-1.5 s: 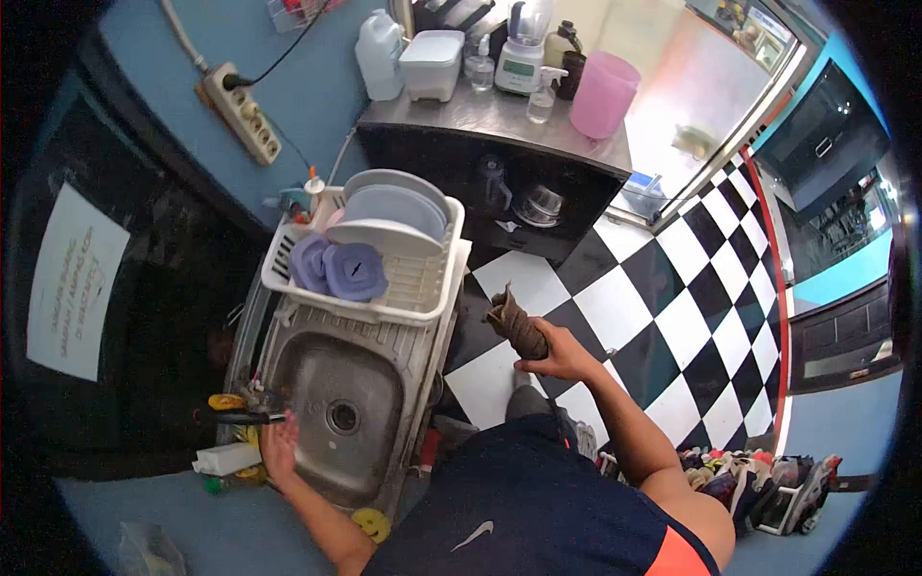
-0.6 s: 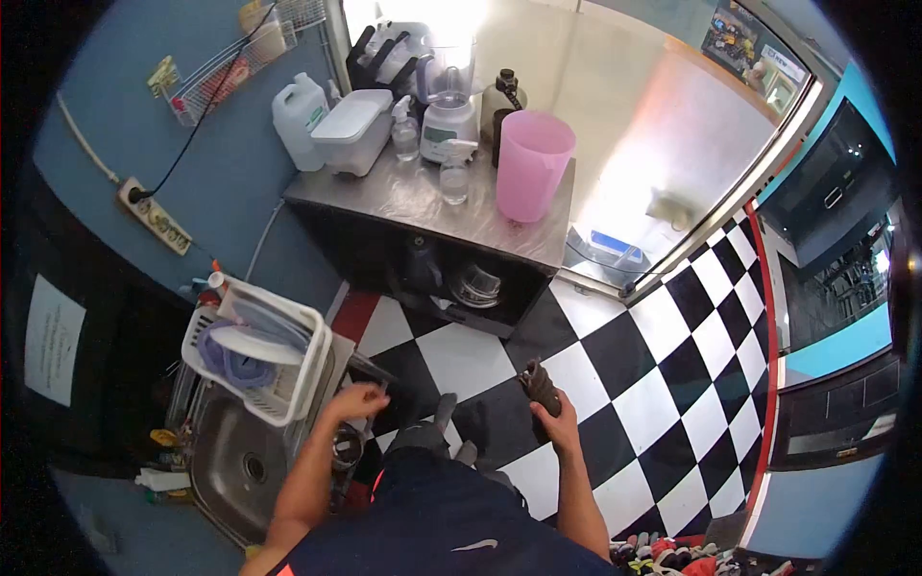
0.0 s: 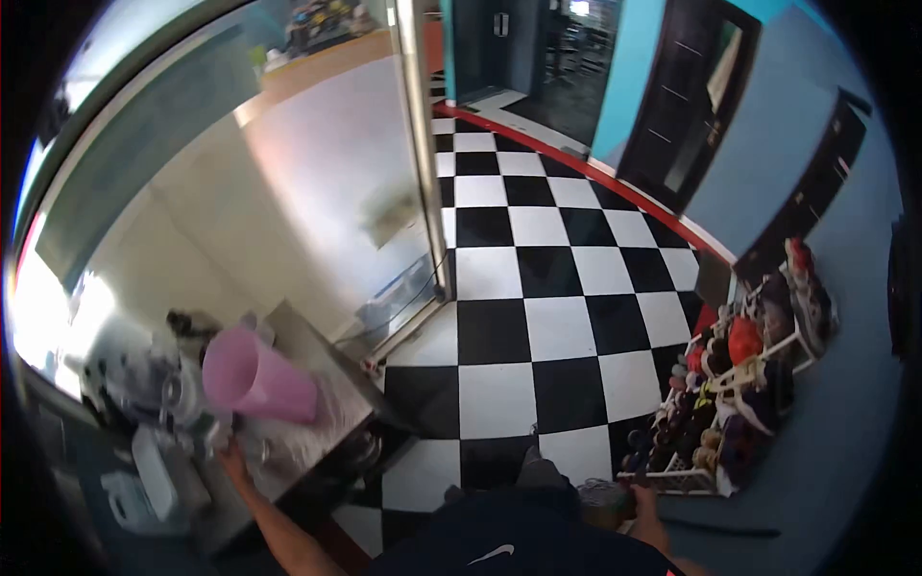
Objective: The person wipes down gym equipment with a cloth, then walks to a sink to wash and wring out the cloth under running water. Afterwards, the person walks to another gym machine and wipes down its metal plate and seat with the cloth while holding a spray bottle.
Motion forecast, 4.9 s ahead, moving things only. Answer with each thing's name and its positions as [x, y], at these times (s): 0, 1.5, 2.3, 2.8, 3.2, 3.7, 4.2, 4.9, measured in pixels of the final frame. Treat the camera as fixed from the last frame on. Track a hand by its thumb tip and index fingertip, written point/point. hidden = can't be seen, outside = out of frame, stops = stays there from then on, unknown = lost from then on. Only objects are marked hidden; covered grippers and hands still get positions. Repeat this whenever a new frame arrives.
brown cleaning cloth: [605, 503] [590, 133] [523, 76] [546, 60] [543, 44] [550, 28] [572, 44] [577, 59]
clear spray bottle with white trigger: [242, 444] [568, 132] [515, 80] [534, 60] [531, 44] [542, 27] [559, 38] [567, 56]
left hand: [228, 435]/[222, 433] [571, 132]/[575, 129] [518, 80]/[518, 80] [535, 60]/[538, 59] [532, 43]/[534, 43] [543, 25]/[544, 25] [560, 38]/[561, 37] [569, 56]/[569, 54]
right hand: [630, 480]/[641, 477] [594, 143]/[602, 138] [527, 73]/[529, 73] [547, 57]/[550, 59] [548, 42]/[548, 42] [555, 25]/[556, 25] [577, 47]/[580, 48] [587, 62]/[588, 62]

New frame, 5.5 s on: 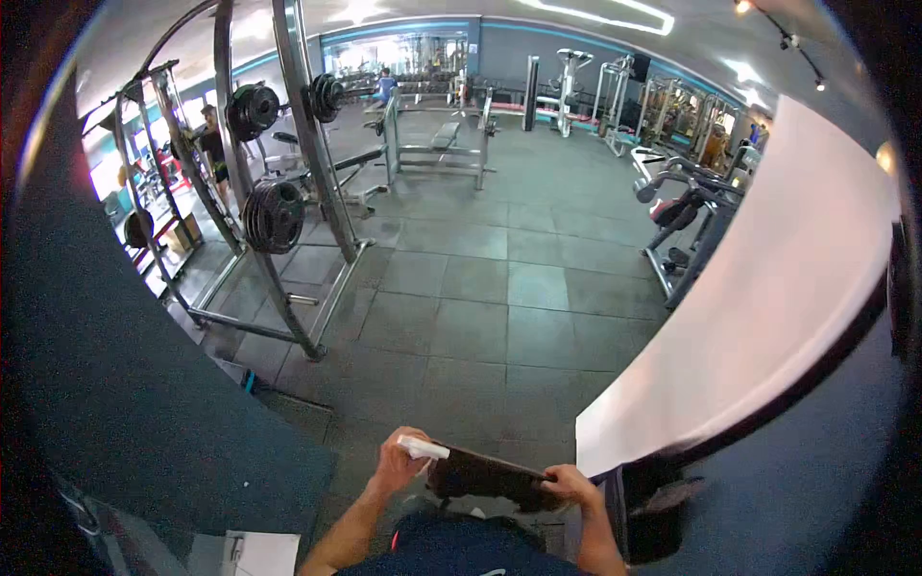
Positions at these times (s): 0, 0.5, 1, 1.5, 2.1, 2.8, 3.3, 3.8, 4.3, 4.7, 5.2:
brown cleaning cloth: [490, 480] [522, 322] [568, 236] [536, 169] [581, 150] [565, 125] [573, 112] [543, 84] [525, 80] [509, 75] [484, 81]
clear spray bottle with white trigger: [421, 455] [459, 311] [522, 221] [508, 180] [552, 141] [546, 126] [558, 109] [531, 84] [514, 78] [501, 76] [482, 75]
left hand: [430, 452]/[425, 442] [464, 314]/[462, 304] [529, 222]/[528, 218] [511, 180]/[509, 177] [556, 143]/[557, 142] [549, 127]/[549, 126] [560, 110]/[559, 109] [531, 82]/[530, 81] [514, 74]/[512, 75] [499, 73]/[498, 73] [479, 72]/[477, 72]
right hand: [536, 486]/[544, 482] [563, 326]/[568, 325] [590, 231]/[586, 236] [551, 154]/[550, 161] [594, 147]/[593, 153] [578, 121]/[582, 124] [586, 111]/[590, 113] [552, 81]/[553, 82] [530, 74]/[530, 77] [512, 71]/[512, 73] [489, 86]/[485, 90]

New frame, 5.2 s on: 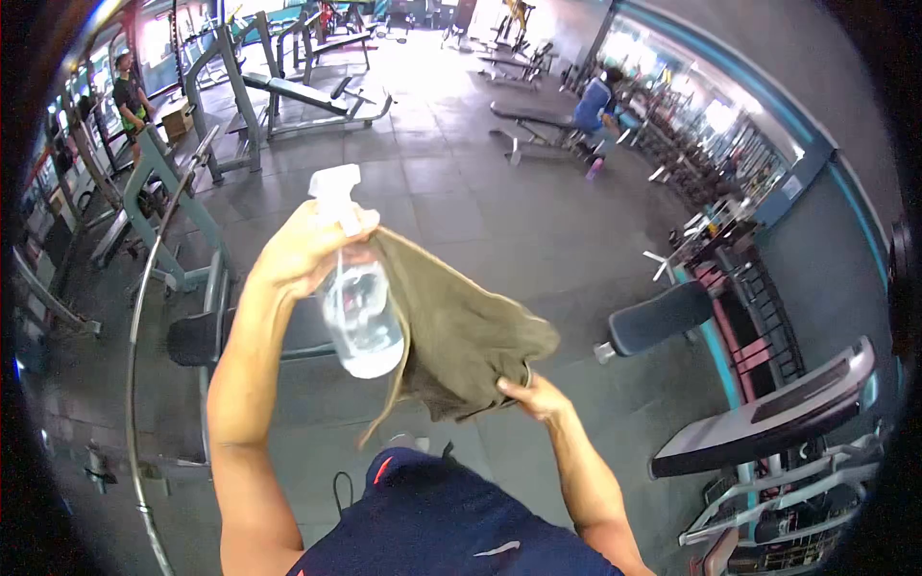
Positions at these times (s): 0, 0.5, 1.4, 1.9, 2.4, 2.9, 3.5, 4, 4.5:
brown cleaning cloth: [454, 338] [572, 189] [499, 63] [504, 50] [472, 34] [471, 27] [444, 14] [442, 7] [432, 2]
clear spray bottle with white trigger: [354, 288] [448, 205] [465, 95] [476, 69] [450, 48] [451, 28] [428, 10] [423, 2] outside
left hand: [364, 223]/[359, 218] [448, 202]/[447, 196] [465, 89]/[466, 91] [477, 65]/[477, 65] [450, 44]/[451, 45] [450, 24]/[452, 25] [430, 5]/[430, 5] outside outside
right hand: [498, 384]/[496, 357] [586, 162]/[577, 168] [513, 45]/[508, 46] [511, 35]/[505, 35] [483, 22]/[480, 22] [485, 20]/[485, 22] [458, 9]/[460, 11] [459, 2]/[458, 2] outside

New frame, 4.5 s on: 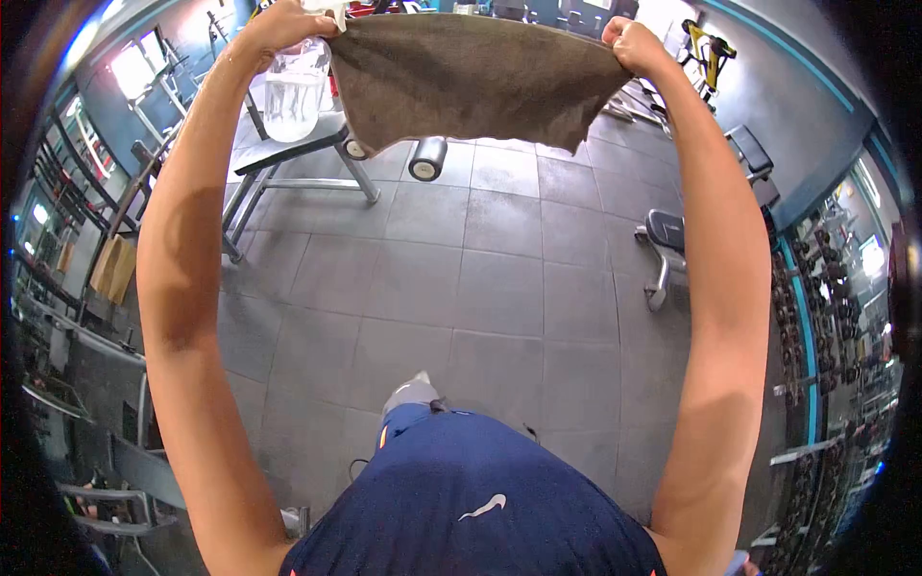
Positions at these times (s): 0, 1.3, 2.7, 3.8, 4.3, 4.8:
brown cleaning cloth: [468, 81] outside [523, 19] [535, 4] outside outside
clear spray bottle with white trigger: [295, 79] outside [494, 21] [534, 4] [541, 1] outside
left hand: [328, 27]/[326, 20] outside [495, 20]/[495, 20] [537, 5]/[537, 4] [540, 1]/outside outside
right hand: [611, 42]/[605, 38] outside [538, 16]/[536, 18] [538, 6]/[539, 7] outside outside

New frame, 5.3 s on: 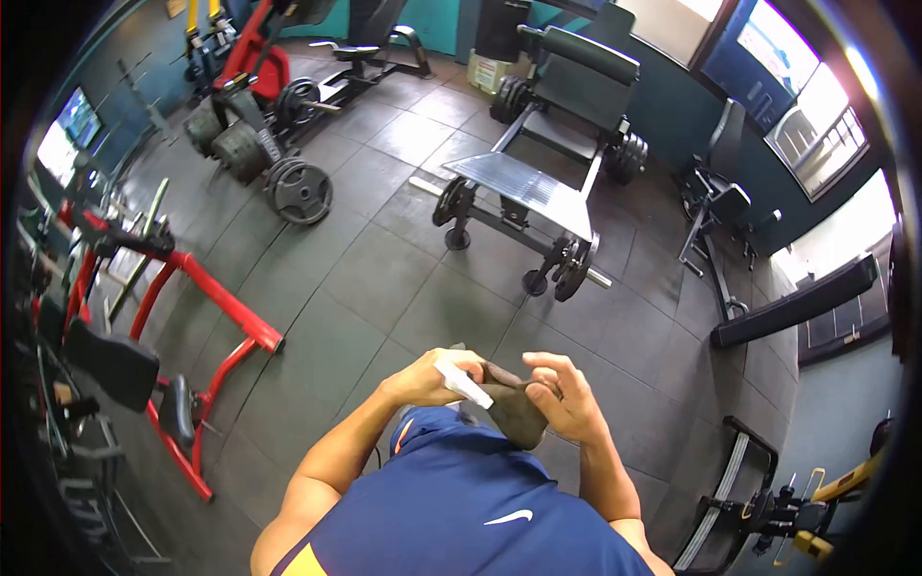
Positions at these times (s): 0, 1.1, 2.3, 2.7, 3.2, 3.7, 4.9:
brown cleaning cloth: [507, 403] [544, 192] [552, 199] [465, 160] [542, 187] [574, 205] [484, 159]
clear spray bottle with white trigger: [461, 387] [498, 170] [439, 154] [408, 155] [408, 164] [446, 152] [455, 125]
left hand: [472, 400]/[470, 385] [500, 171]/[501, 165] [439, 157]/[438, 150] [407, 158]/[410, 154] [407, 165]/[409, 162] [445, 151]/[446, 149] [460, 121]/[450, 121]
right hand: [531, 388]/[525, 370] [548, 208]/[550, 202] [531, 197]/[545, 194] [452, 161]/[461, 155] [524, 179]/[540, 182] [560, 198]/[577, 203] [468, 155]/[470, 154]

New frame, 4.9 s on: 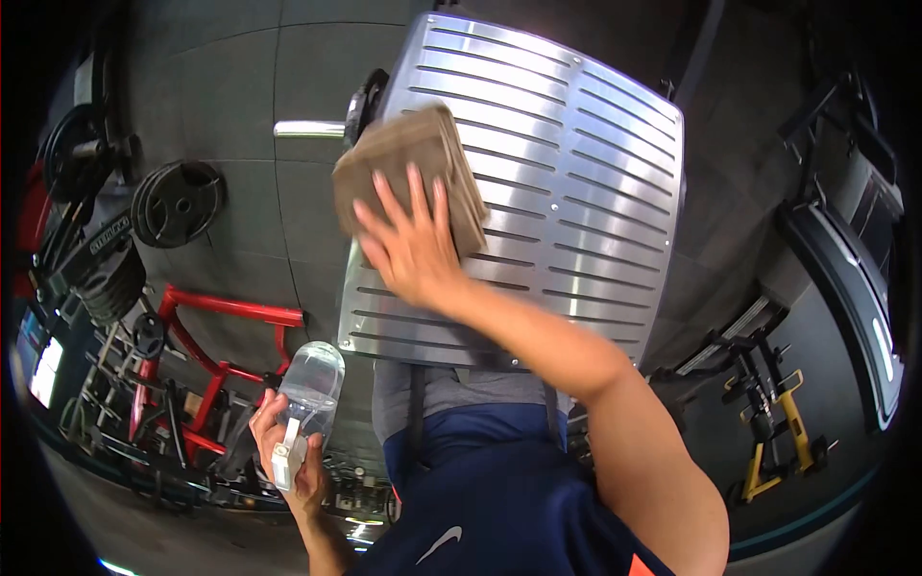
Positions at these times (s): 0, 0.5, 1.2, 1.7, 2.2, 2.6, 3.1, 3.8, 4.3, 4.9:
brown cleaning cloth: [409, 183] [437, 76] [367, 298] [538, 329] [463, 318] [645, 334] [623, 378] [376, 282] [660, 315] [476, 210]
clear spray bottle with white trigger: [305, 403] [292, 413] [285, 426] [298, 427] [327, 417] [346, 416] [324, 427] [323, 421] [333, 415] [287, 404]
left hand: [320, 433]/[295, 423] [305, 434]/[287, 428] [295, 441]/[281, 437] [308, 443]/[295, 434] [334, 437]/[317, 428] [353, 438]/[334, 426] [333, 449]/[313, 439] [329, 442]/[312, 429] [334, 439]/[318, 420] [285, 429]/[258, 402]
right hand: [364, 250]/[362, 207] [389, 76]/[402, 41] [338, 307]/[349, 264] [513, 323]/[539, 300] [427, 340]/[439, 310] [643, 350]/[656, 336] [649, 433]/[654, 393] [314, 315]/[318, 267] [668, 311]/[671, 312] [451, 231]/[473, 194]

